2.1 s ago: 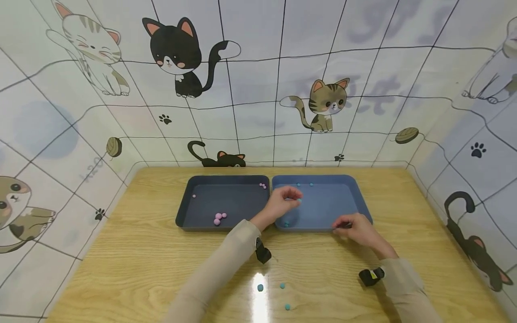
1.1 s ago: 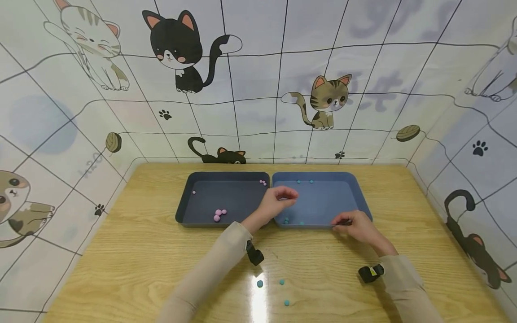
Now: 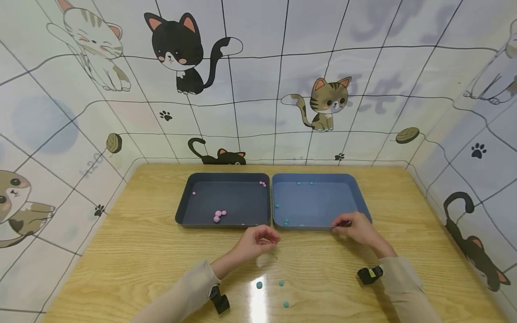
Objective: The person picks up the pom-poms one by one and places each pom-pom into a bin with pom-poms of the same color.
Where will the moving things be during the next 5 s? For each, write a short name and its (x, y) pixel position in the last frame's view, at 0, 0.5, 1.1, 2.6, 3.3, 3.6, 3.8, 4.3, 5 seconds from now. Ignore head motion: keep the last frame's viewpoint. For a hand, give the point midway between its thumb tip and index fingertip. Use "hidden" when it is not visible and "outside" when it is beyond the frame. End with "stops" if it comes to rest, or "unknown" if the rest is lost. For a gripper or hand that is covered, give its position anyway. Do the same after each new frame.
large teal pom-pom: (259, 285) (259, 285) (260, 285) (275, 230) hidden hidden hidden hidden (319, 183)
left hand: (280, 243) (270, 261) (266, 279) (280, 232) (295, 201) (301, 196) (304, 195) (302, 191) (297, 205)

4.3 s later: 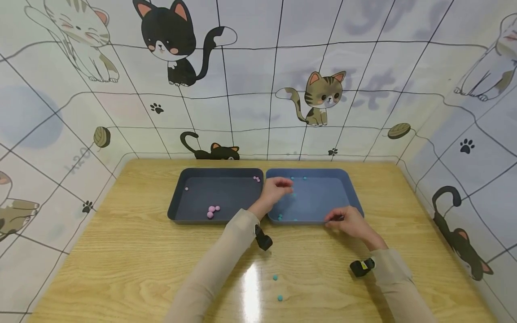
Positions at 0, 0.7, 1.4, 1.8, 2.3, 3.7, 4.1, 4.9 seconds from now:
left hand: (296, 187) (292, 200) (282, 250) (282, 268) (282, 276) (288, 260) (302, 221) (303, 193)

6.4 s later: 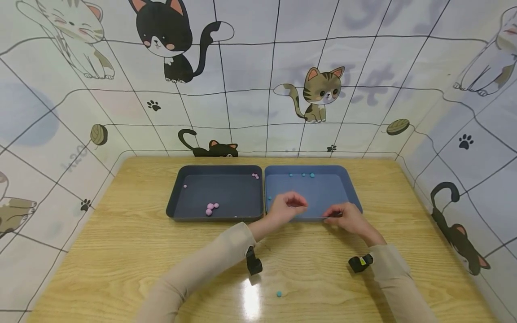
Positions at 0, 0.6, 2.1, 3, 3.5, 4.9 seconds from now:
teal pom-pom: (279, 293) (279, 293) (279, 291) (285, 276) (293, 235) (291, 208)
left hand: (310, 207) (315, 240) (292, 293) (293, 275) (299, 233) (298, 184)

